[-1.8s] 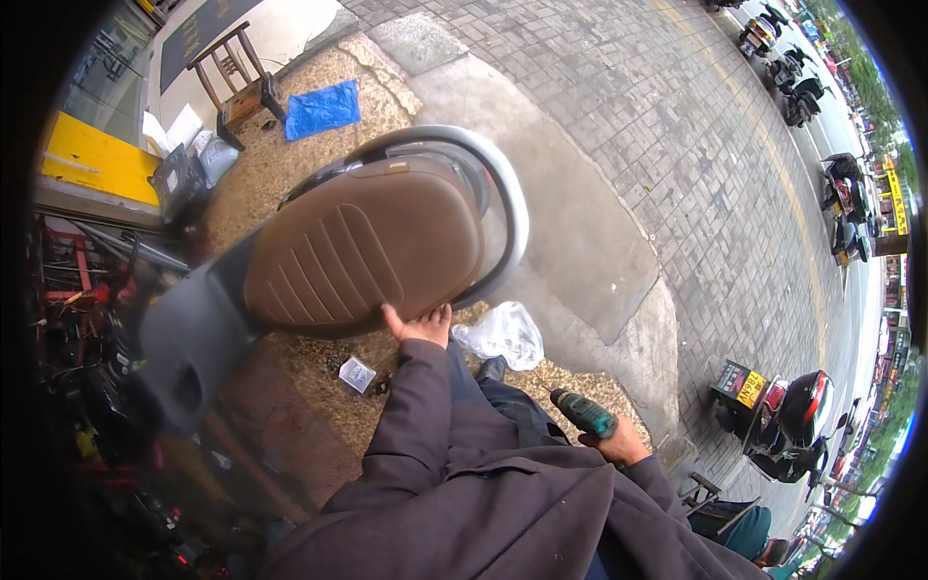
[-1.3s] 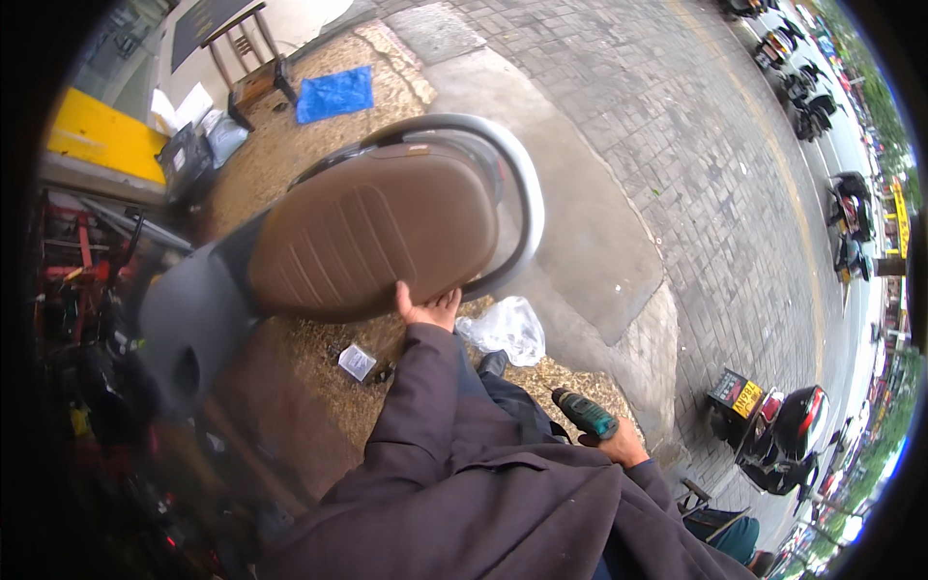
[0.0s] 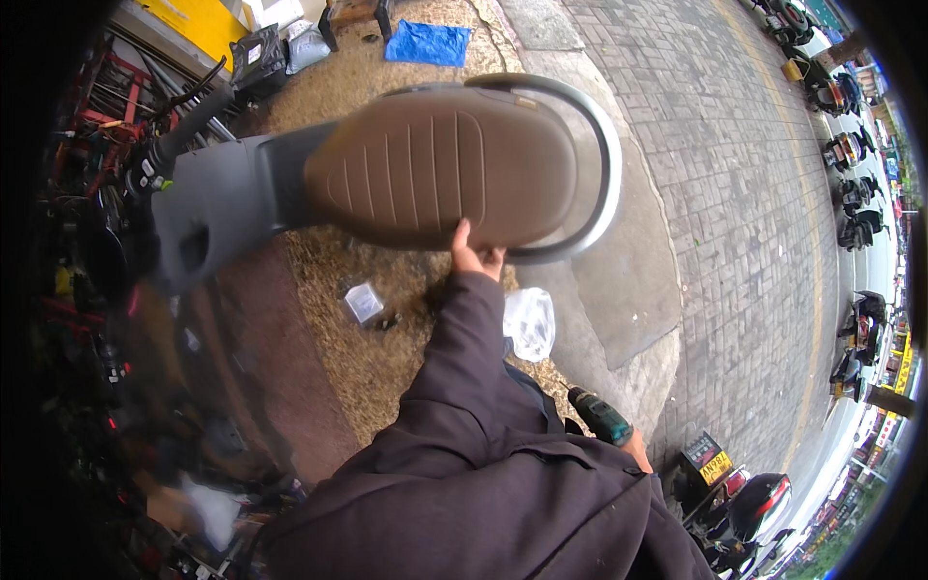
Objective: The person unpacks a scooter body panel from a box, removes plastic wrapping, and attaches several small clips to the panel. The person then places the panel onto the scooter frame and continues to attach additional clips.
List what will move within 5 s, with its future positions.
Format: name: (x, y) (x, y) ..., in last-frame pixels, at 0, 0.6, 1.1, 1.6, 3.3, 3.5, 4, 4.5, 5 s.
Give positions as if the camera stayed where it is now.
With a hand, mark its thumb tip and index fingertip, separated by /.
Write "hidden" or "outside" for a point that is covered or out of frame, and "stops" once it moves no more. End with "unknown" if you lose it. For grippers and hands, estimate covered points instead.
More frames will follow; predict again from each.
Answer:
green cordless drill: (600, 416) (591, 430) (581, 423) (587, 426) (301, 361) (271, 374) (182, 348) (152, 299) (106, 195)
left hand: (463, 218)/(478, 222) (454, 223)/(469, 224) (457, 252)/(451, 264) (373, 333)/(372, 336) (244, 468)/(251, 471) (213, 452)/(216, 453) (191, 453)/(195, 455) (166, 424)/(169, 429) (134, 341)/(139, 343)
right hand: (594, 445)/(602, 433) (583, 453)/(594, 444) (575, 448)/(582, 437) (577, 449)/(580, 426) (305, 388)/(310, 368) (273, 399)/(273, 379) (181, 366)/(187, 356) (146, 313)/(154, 305) (104, 212)/(107, 200)

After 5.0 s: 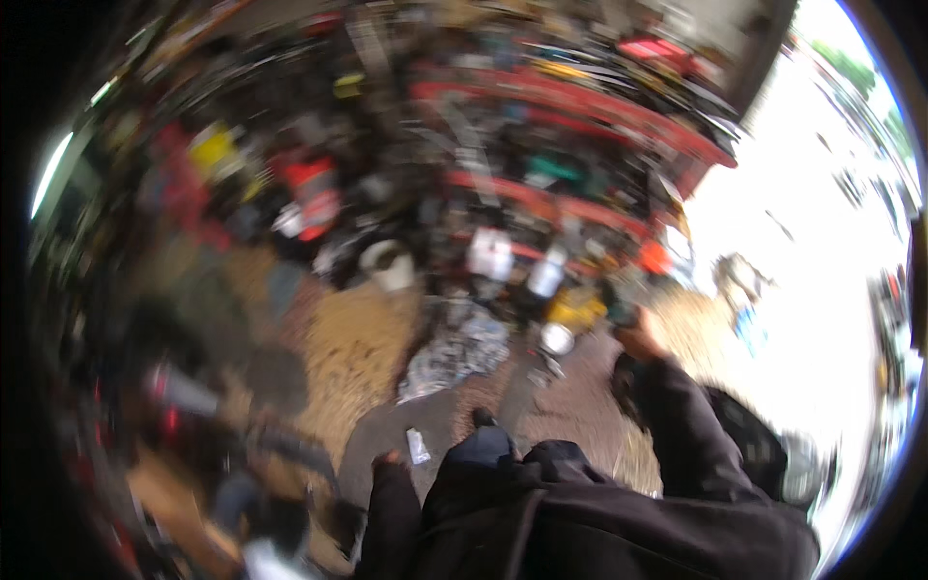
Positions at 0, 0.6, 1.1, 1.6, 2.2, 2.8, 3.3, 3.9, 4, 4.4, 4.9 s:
green cordless drill: (624, 302) (569, 177) (573, 177) hidden hidden hidden hidden hidden hidden hidden hidden
black scooter body panel: hidden hidden hidden hidden hidden (192, 518) (192, 518) (192, 518) (192, 518) (191, 520) (184, 535)
clear plastic wrapping bag: hidden hidden hidden hidden hidden (191, 520) (191, 520) (191, 520) (191, 520) (189, 522) (183, 537)
left hand: (390, 444)/(394, 450) (366, 462)/(364, 469) (361, 449)/(362, 457) (294, 403)/(297, 406) (313, 475)/(323, 478) (278, 496)/(288, 498) (338, 510)/(339, 506) (241, 490)/(251, 492) (241, 483)/(252, 483) (236, 464)/(247, 464) (239, 495)/(251, 494)
right hand: (615, 329)/(621, 314) (585, 177)/(592, 170) (595, 176)/(605, 166) (414, 211)/(422, 204) (232, 301)/(234, 299) (196, 358)/(199, 353) (172, 468)/(172, 468) (209, 513)/(213, 515) (214, 518)/(216, 521) (219, 544)/(218, 544) (167, 540)/(166, 540)

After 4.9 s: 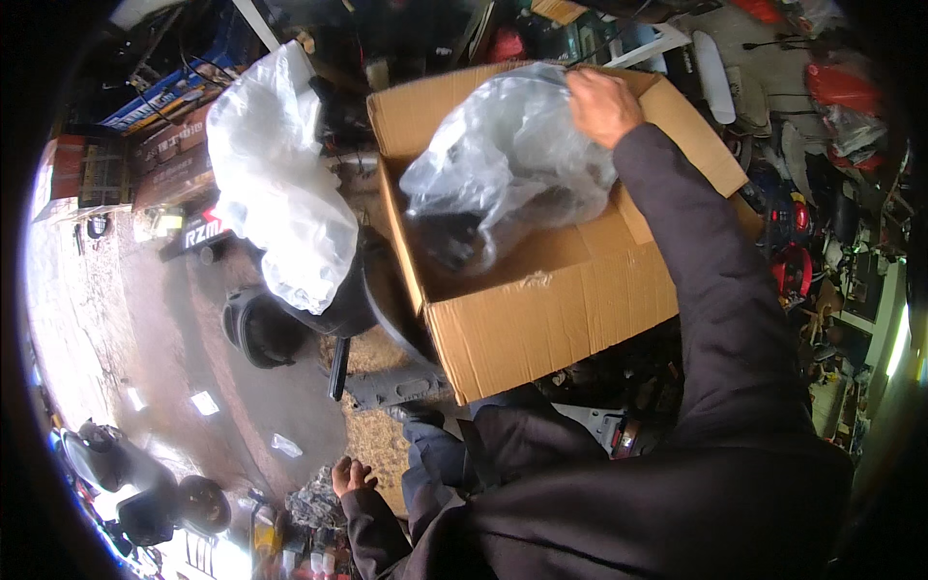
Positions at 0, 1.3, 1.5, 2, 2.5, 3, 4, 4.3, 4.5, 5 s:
black scooter body panel: (508, 167) hidden hidden (278, 565) (296, 563) outside outside outside outside outside
clear plastic wrapping bag: (510, 157) hidden outside (290, 579) (312, 481) (331, 469) outside (315, 525) (293, 452) (200, 462)
left hand: (354, 462)/(345, 457) outside/(243, 571) outside/(266, 576) outside outside outside outside outside outside outside

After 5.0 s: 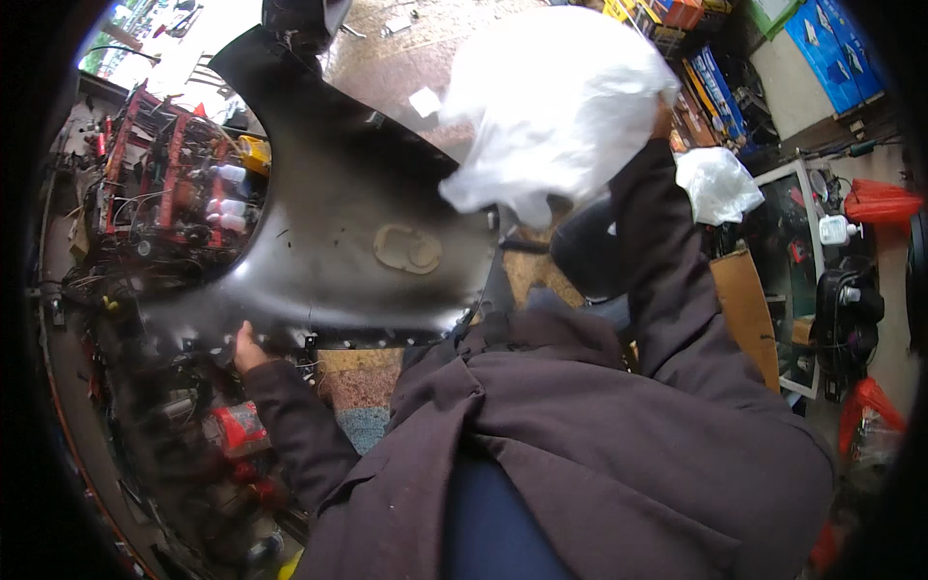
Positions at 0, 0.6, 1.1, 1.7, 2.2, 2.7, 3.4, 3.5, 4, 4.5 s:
black scooter body panel: (348, 232) (349, 200) (358, 164) (364, 172) (408, 195) (449, 220) (517, 294) (509, 298) (495, 299) (460, 285)
clear plastic wrapping bag: (551, 109) (762, 308) (711, 356) stops
left hand: (240, 322)/(250, 316) (252, 290)/(259, 285) (249, 262)/(257, 257) (244, 279)/(256, 271) (266, 260)/(278, 255) (307, 192)/(315, 199) (472, 290)/(475, 264) (468, 313)/(471, 293) (450, 343)/(447, 328) (448, 330)/(441, 314)
right hand: (641, 95)/(627, 91) (779, 383)/(769, 376) (733, 300)/(748, 306) (493, 262)/(488, 239) (502, 314)/(497, 301) (487, 337)/(489, 326) (452, 317)/(464, 324) (450, 332)/(462, 336) (454, 330)/(459, 336) (453, 312)/(455, 312)

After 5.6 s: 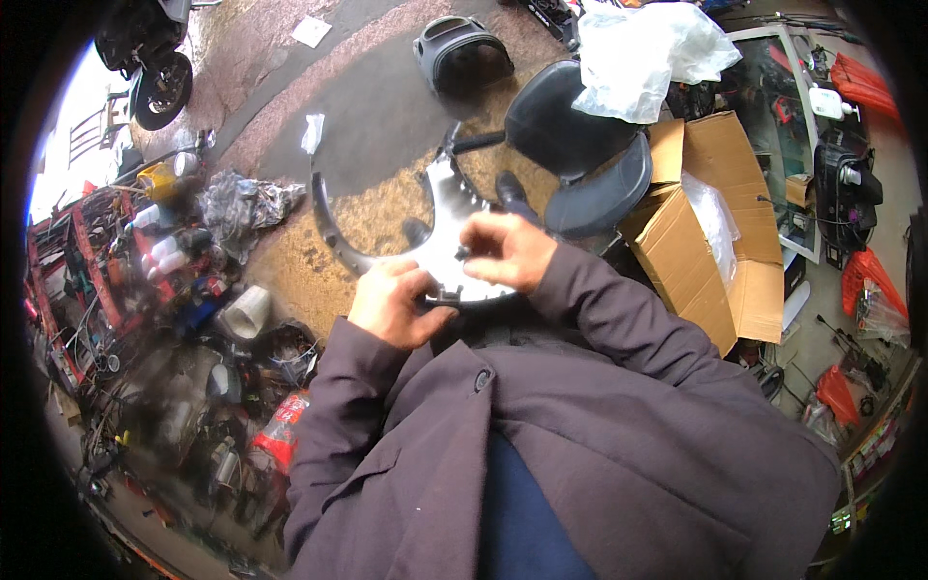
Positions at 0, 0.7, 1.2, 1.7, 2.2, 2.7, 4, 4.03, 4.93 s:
black scooter body panel: (435, 246) (447, 244) (436, 248) (461, 233) (462, 238) (462, 258) (527, 238) (528, 239) (524, 265)
small metal clip: (463, 254) (439, 276) (440, 261) (432, 274) (438, 277) (519, 239) hidden hidden hidden
left hand: (444, 313)/(431, 295) (437, 321)/(422, 302) (440, 326)/(426, 307) (446, 322)/(424, 297) (455, 327)/(430, 302) (445, 317)/(438, 289) (473, 309)/(476, 278) (473, 309)/(476, 279) (457, 330)/(458, 301)
right hand: (466, 268)/(465, 255) (455, 286)/(441, 269) (447, 278)/(439, 263) (441, 298)/(432, 279) (454, 293)/(446, 274) (522, 251)/(520, 240) (641, 268)/(638, 266) (642, 267)/(638, 266) (658, 250)/(647, 253)

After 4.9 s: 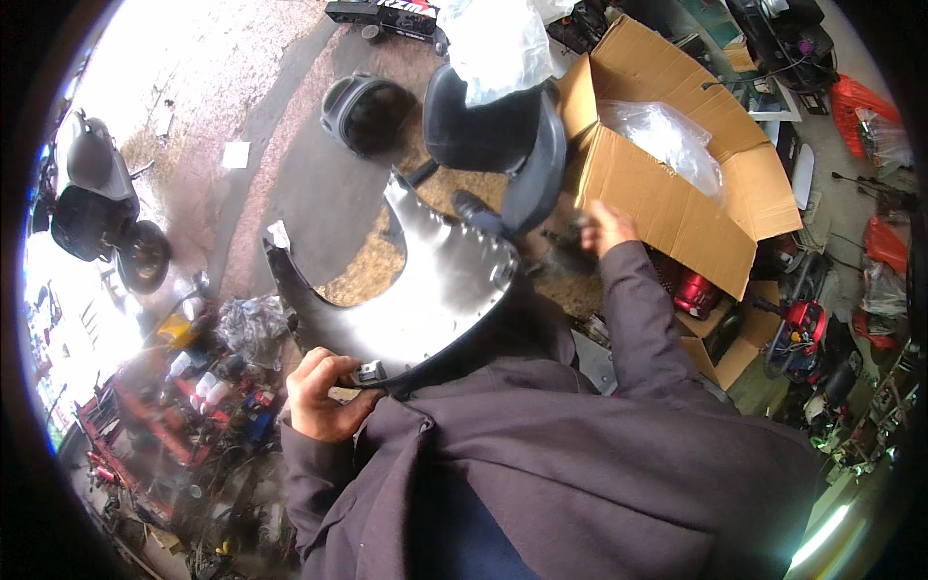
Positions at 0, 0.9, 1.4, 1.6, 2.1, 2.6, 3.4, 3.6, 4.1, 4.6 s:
black scooter body panel: (410, 312) (383, 324) (376, 327) (378, 329) (376, 328) (370, 329) (360, 317) (358, 315) (367, 312) (358, 321)
small metal clip: (581, 222) (492, 288) (472, 282) (471, 287) hidden hidden hidden hidden (434, 250) hidden
left hand: (373, 391)/(356, 369) (366, 398)/(352, 379) (368, 397)/(351, 380) (367, 399)/(351, 380) (365, 400)/(352, 380) (359, 400)/(342, 381) (339, 395)/(322, 379) (340, 393)/(323, 376) (351, 396)/(332, 379) (347, 391)/(327, 373)
right hand: (598, 207)/(589, 216) (488, 284)/(497, 281) (474, 276)/(476, 266) (479, 287)/(468, 282) (486, 303)/(485, 301) (465, 295)/(465, 293) (496, 208)/(501, 214) (503, 189)/(507, 194) (447, 248)/(430, 247) (459, 265)/(454, 269)

